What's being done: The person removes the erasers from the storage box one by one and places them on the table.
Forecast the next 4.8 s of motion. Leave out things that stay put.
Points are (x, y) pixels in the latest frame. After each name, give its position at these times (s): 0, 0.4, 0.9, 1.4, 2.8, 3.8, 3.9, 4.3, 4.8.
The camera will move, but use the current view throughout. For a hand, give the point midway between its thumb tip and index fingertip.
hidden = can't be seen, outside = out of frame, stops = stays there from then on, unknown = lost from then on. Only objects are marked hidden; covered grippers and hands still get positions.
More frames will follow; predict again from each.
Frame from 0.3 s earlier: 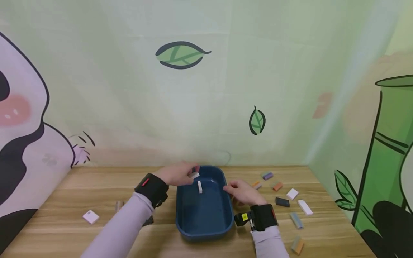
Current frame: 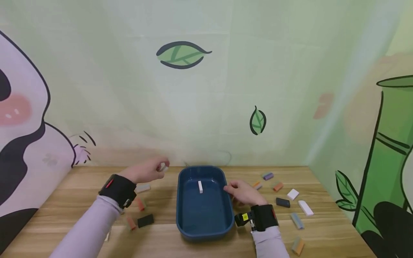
small white eraser: (164, 168) (131, 176) (122, 186) (122, 186) (119, 188) stops
thin white eraser: (200, 186) (200, 186) (200, 186) (200, 186) (202, 189) (193, 164) (185, 161) (131, 162) hidden
left hand: (169, 168) (138, 175) (127, 182) (129, 183) (203, 181) (194, 166) (186, 162) (139, 163) unknown

